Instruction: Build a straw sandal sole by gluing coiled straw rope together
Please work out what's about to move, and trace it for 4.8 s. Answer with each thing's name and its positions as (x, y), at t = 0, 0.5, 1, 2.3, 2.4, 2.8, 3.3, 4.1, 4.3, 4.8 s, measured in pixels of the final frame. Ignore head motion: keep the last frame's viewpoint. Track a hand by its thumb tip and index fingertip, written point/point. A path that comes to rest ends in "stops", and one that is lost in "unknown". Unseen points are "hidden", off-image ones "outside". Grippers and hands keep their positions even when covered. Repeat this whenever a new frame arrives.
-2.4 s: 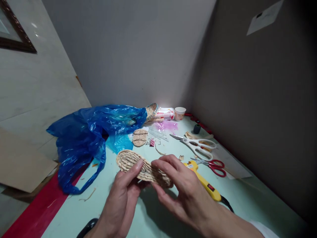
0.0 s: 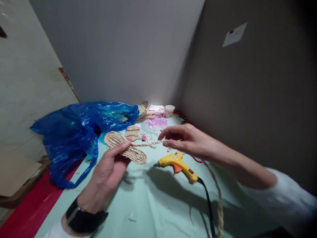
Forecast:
coiled straw sandal sole with rope tail: (126, 147) (100, 137) (124, 152) (127, 153) (131, 155) (134, 154) (143, 155) (160, 176) (159, 179) (148, 171)
yellow hot glue gun: (177, 165) (177, 165) (177, 165) hidden hidden (181, 126) (176, 115) (153, 123) (157, 123) (188, 116)
left hand: (132, 143)/(130, 135) (106, 131)/(104, 123) (126, 148)/(128, 143) (124, 144)/(126, 138) (128, 145)/(128, 138) (130, 143)/(122, 131) (136, 155)/(134, 148) (151, 176)/(166, 172) (149, 181)/(161, 172) (139, 171)/(153, 161)
right hand: (163, 141)/(160, 143) (160, 102)/(158, 107) (171, 129)/(163, 121) unknown

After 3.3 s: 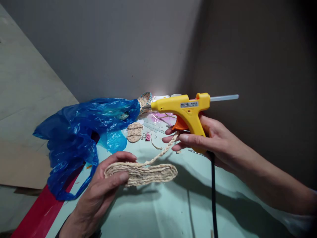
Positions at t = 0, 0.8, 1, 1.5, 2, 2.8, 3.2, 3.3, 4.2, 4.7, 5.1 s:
coiled straw sandal sole with rope tail: (141, 174) (166, 208) (165, 209) (151, 190) (147, 185) (147, 185) (147, 185) (146, 185) (145, 185) stops
yellow hot glue gun: (186, 111) (153, 124) (159, 124) (206, 113) (194, 159) (190, 162) (187, 162) stops
left hand: (133, 172)/(131, 159) (155, 201)/(176, 196) (152, 204)/(169, 193) (140, 189)/(158, 176) (139, 185)/(156, 172) (141, 187)/(154, 170) (141, 186)/(154, 171) (141, 186)/(154, 171) (139, 181)/(155, 170) (141, 180)/(154, 171) (139, 178)/(152, 170)
right hand: (179, 135)/(174, 125) (154, 148)/(151, 146) (161, 148)/(153, 137) (201, 139)/(194, 128) (205, 180)/(190, 171) (196, 178)/(187, 179) (193, 175)/(193, 183) (192, 176)/(192, 184) (191, 176)/(193, 180) (192, 174)/(194, 178) (191, 174)/(191, 176)

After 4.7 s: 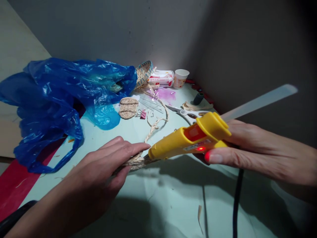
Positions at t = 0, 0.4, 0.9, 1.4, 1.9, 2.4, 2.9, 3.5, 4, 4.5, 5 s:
coiled straw sandal sole with rope tail: (135, 162) (134, 161) (134, 161) (133, 161) (133, 159) (132, 157) (133, 157) (132, 157) (130, 156) (132, 156) (123, 144)
yellow hot glue gun: (192, 139) (192, 139) (193, 138) (193, 136) (193, 132) (190, 130) (189, 129) (193, 127) (196, 126) (190, 129) (219, 112)
left hand: (131, 158)/(147, 149) (129, 155)/(146, 148) (128, 157)/(146, 147) (129, 159)/(145, 146) (127, 161)/(145, 146) (129, 159)/(144, 143) (128, 159)/(144, 143) (128, 160)/(142, 143) (124, 160)/(138, 142) (128, 160)/(143, 143) (121, 145)/(126, 129)
right hand: (201, 156)/(200, 160) (201, 155)/(195, 157) (204, 154)/(196, 156) (206, 150)/(199, 155) (206, 144)/(210, 153) (205, 143)/(203, 150) (205, 144)/(206, 151) (209, 141)/(200, 145) (212, 139)/(211, 147) (209, 144)/(205, 151) (226, 107)/(211, 122)

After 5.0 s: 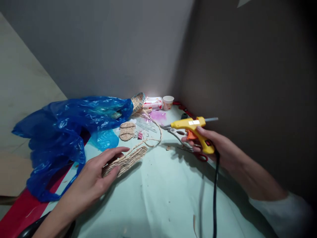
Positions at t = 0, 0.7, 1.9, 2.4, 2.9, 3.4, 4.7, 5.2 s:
coiled straw sandal sole with rope tail: (125, 162) (121, 164) (138, 182) (137, 180) (136, 180) (140, 182) (147, 181) (148, 183)
yellow hot glue gun: (194, 130) (198, 162) (191, 164) stops
left hand: (123, 163)/(126, 150) (120, 161)/(128, 152) (133, 179)/(137, 174) (133, 174)/(141, 170) (133, 176)/(142, 168) (136, 178)/(144, 171) (143, 173)/(153, 171) (144, 175)/(153, 175)
right hand: (195, 127)/(188, 138) (195, 164)/(205, 180) (168, 163)/(159, 164) (167, 172)/(158, 167) (164, 176)/(156, 165) (164, 167)/(157, 166) (168, 176)/(160, 167) (167, 177)/(161, 170)

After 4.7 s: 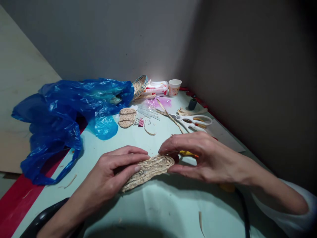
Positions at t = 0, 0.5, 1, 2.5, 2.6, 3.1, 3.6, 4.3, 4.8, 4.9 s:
coiled straw sandal sole with rope tail: (145, 172) (146, 174) (146, 171) (136, 161) (133, 157) (152, 156) (156, 158) (153, 164) (148, 182) (150, 182)
left hand: (140, 163)/(153, 161) (142, 165)/(153, 166) (151, 174)/(154, 163) (137, 162)/(143, 156) (135, 158)/(139, 152) (146, 160)/(149, 149) (148, 162)/(151, 150) (142, 157)/(147, 145) (154, 161)/(156, 170) (157, 161)/(157, 170)
right hand: (170, 169)/(161, 157) (169, 170)/(162, 160) (168, 172)/(161, 159) (175, 133)/(169, 135) (169, 134)/(168, 143) (149, 148)/(154, 156) (156, 146)/(152, 151) (159, 144)/(156, 151) (154, 152)/(152, 158) (153, 152)/(152, 159)

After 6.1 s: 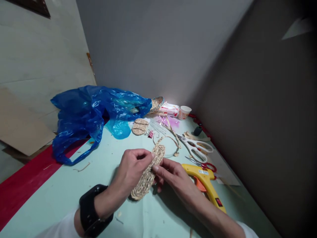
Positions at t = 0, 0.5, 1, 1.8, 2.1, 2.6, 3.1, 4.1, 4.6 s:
coiled straw sandal sole with rope tail: (148, 174) (149, 175) (140, 170) (141, 184) (142, 186) (149, 171) (171, 142) (157, 151) (159, 156)
left hand: (159, 155)/(156, 162) (159, 155)/(157, 164) (152, 156)/(148, 162) (154, 170)/(151, 178) (154, 172)/(153, 180) (149, 143)/(154, 149) (119, 127)/(116, 124) (163, 144)/(160, 145) (164, 149)/(162, 145)
right hand: (152, 165)/(152, 174) (151, 166)/(152, 174) (162, 154)/(161, 160) (157, 164)/(155, 169) (156, 164)/(155, 170) (164, 155)/(162, 158) (196, 139)/(193, 143) (192, 216)/(180, 222) (170, 157)/(169, 160)

